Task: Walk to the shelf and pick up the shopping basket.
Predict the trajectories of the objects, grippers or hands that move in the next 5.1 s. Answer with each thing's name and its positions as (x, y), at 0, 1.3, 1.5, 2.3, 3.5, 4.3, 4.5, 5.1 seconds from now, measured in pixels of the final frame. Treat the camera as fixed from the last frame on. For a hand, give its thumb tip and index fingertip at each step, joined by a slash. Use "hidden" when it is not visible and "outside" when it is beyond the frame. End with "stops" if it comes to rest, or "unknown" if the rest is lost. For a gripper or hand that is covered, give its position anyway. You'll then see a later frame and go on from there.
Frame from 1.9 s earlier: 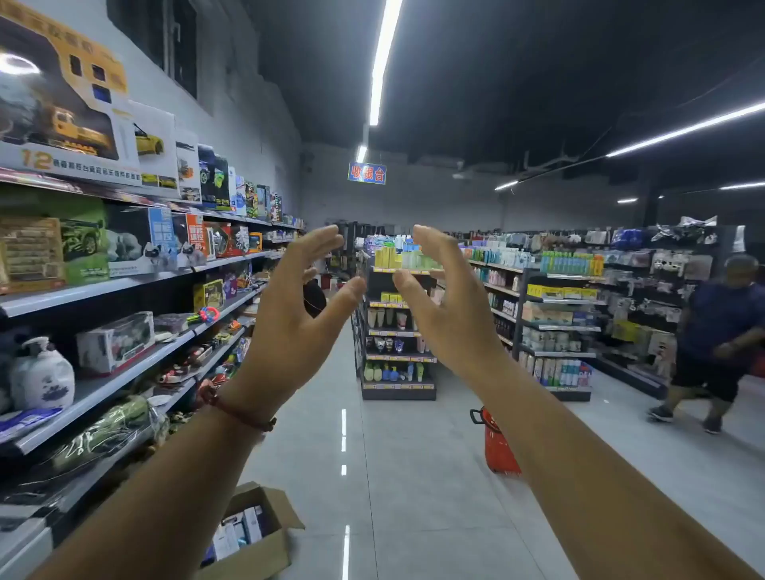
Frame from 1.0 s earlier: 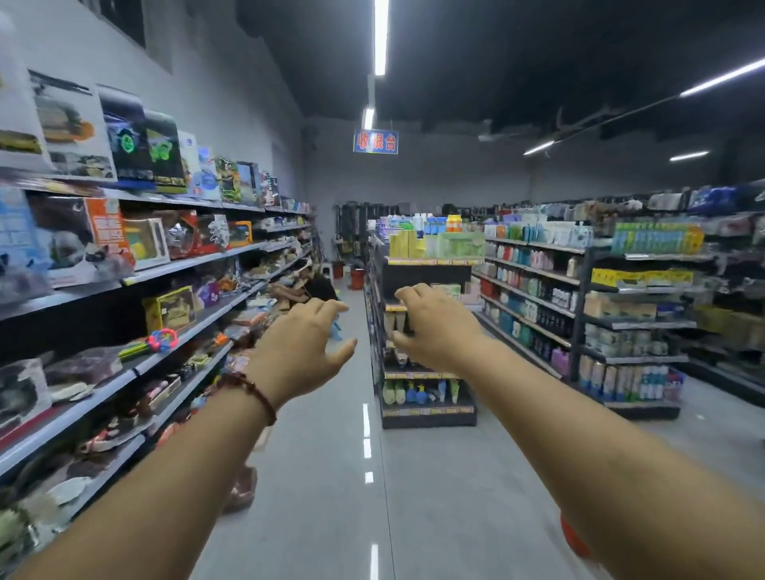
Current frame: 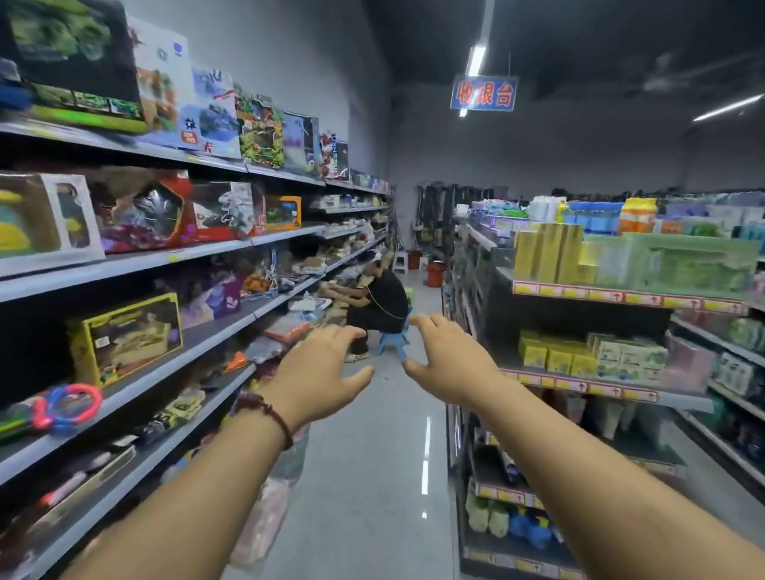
left hand: (375, 367)/(365, 334) (411, 244)/(409, 238) (415, 238)/(414, 233) (422, 238)/(419, 235) (400, 239)/(397, 238) (377, 245)/(373, 245) (380, 246)/(376, 247) (387, 265)/(384, 269)
right hand: (403, 357)/(409, 319) (417, 244)/(420, 237) (422, 238)/(426, 233) (428, 238)/(429, 234) (405, 237)/(403, 234) (377, 245)/(372, 244) (378, 247)/(373, 246) (384, 265)/(379, 267)

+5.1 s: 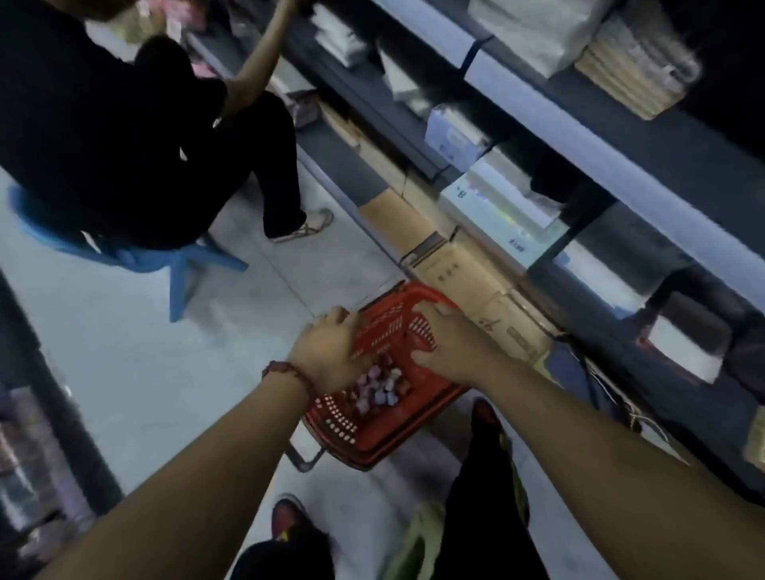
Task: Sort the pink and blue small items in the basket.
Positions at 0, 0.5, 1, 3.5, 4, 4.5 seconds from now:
bunch of small pink and blue items: (379, 389) (379, 389) (379, 389) (399, 390) (405, 380) (405, 362)
left hand: (377, 357)/(362, 323) (375, 398)/(359, 376) (393, 433)/(375, 405) unknown
right hand: (410, 353)/(414, 305) (395, 383)/(391, 355) (421, 418)/(415, 380) (396, 405)/(382, 387) (417, 372)/(408, 372) (407, 396)/(387, 389)

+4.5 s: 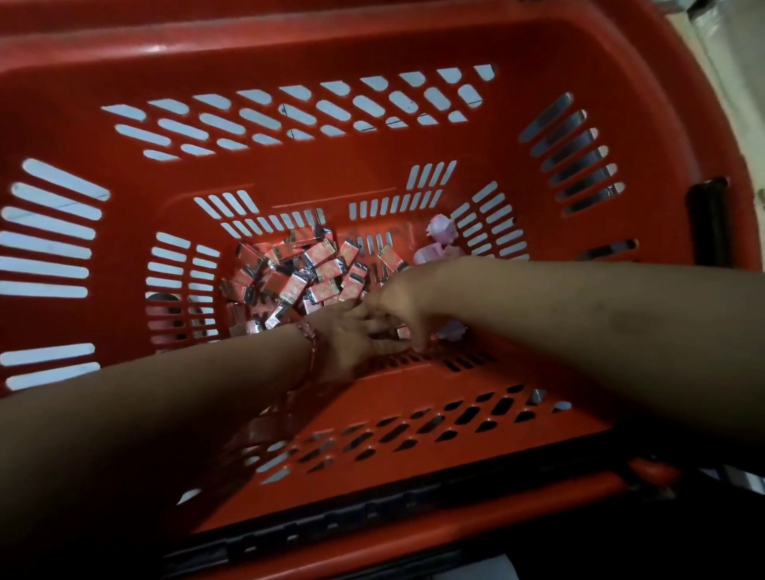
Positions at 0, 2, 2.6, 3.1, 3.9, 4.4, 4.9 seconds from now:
bunch of small pink and blue items: (442, 269) (467, 284) (430, 299) (448, 298) (458, 284) (453, 277) (448, 269)
left hand: (374, 364)/(412, 336) (382, 329)/(375, 321) (412, 322)/(399, 317) (388, 334)/(391, 327) (404, 342)/(418, 315) unknown
right hand: (415, 349)/(376, 313) (463, 244)/(455, 238) (437, 304)/(440, 255) (457, 307)/(416, 228) (468, 247)/(440, 218) unknown

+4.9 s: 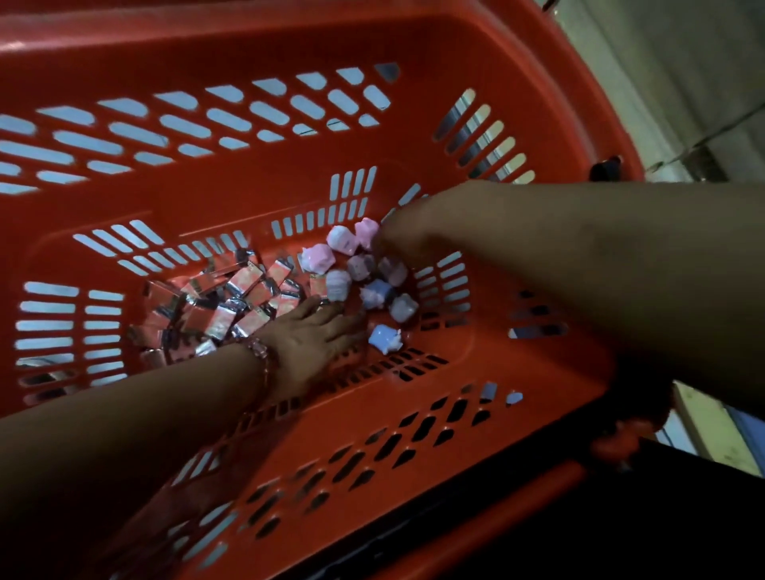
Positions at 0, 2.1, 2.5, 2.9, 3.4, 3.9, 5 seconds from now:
red shopping basket: (281, 287) (281, 287) (281, 287) (281, 287) (281, 287) (281, 287) (189, 489)
bunch of small pink and blue items: (365, 281) (389, 310) stops
bunch of small red boxes: (221, 309) hidden (219, 294) (209, 296) (202, 332) (190, 354) (93, 277)
right hand: (403, 263)/(384, 249) (339, 285)/(328, 294) (350, 255)/(324, 251) (338, 263)/(323, 261) (338, 257)/(319, 262) (342, 254)/(330, 260) outside/(362, 512)

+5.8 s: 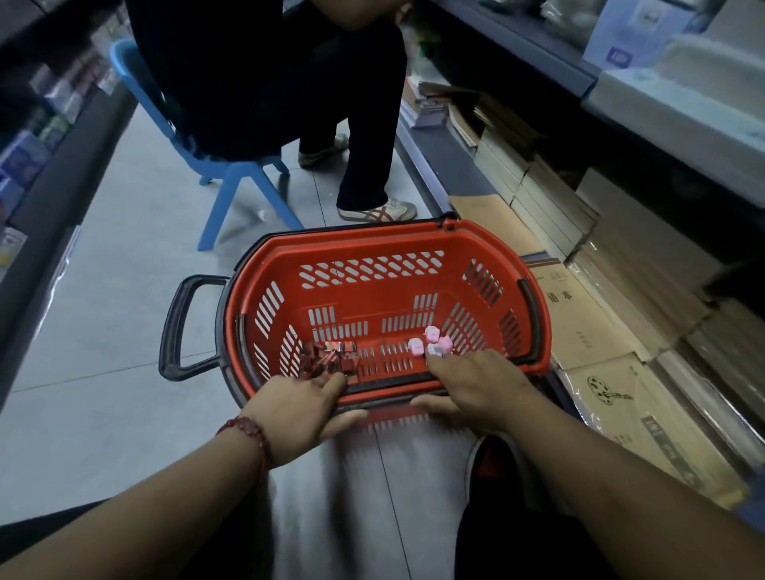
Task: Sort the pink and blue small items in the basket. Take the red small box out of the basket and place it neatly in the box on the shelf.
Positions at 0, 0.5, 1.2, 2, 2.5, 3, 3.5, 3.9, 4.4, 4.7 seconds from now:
red shopping basket: (385, 318) (383, 327) (366, 330) stops
bunch of small red boxes: (330, 359) (330, 359) (330, 359) (336, 359) (337, 356) (337, 353) (335, 342) (346, 298) (389, 216) hidden
small red box: hidden hidden hidden hidden hidden hidden hidden (383, 324) (425, 284) (602, 271)
left hand: (366, 413)/(343, 387) (353, 401)/(343, 383) (335, 368)/(359, 346) (326, 399)/(343, 362) (337, 398)/(346, 363) (337, 375)/(344, 365) (332, 363)/(339, 355) (341, 325)/(352, 318) (383, 232)/(375, 202) (576, 149)/(571, 131)
right hand: (413, 401)/(432, 362) (402, 408)/(422, 371) (379, 345)/(370, 337) (368, 371)/(356, 367) (369, 378)/(361, 384) (366, 379)/(360, 386) (366, 373)/(360, 379) (383, 325)/(376, 334) (430, 262)/(421, 261) (648, 306)/(691, 282)

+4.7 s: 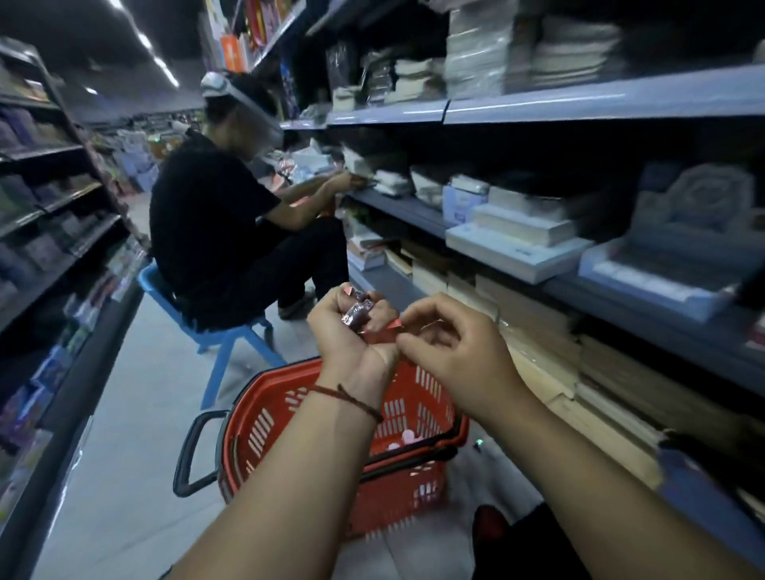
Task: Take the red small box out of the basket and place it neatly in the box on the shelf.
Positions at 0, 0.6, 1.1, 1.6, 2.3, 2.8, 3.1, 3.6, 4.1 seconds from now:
bunch of small red boxes: (357, 309) (484, 268) (648, 287) (705, 309) outside outside outside (756, 323) (745, 318)
small red box: (385, 335) (550, 262) (710, 269) outside outside outside outside outside hidden
left hand: (366, 303)/(363, 299) (489, 273)/(473, 263) (655, 315)/(659, 269) (722, 346)/(729, 309) outside outside outside (756, 357)/outside (762, 352)/outside
right hand: (402, 342)/(402, 331) (564, 273)/(559, 271) (711, 277)/(719, 278) outside outside outside outside outside outside

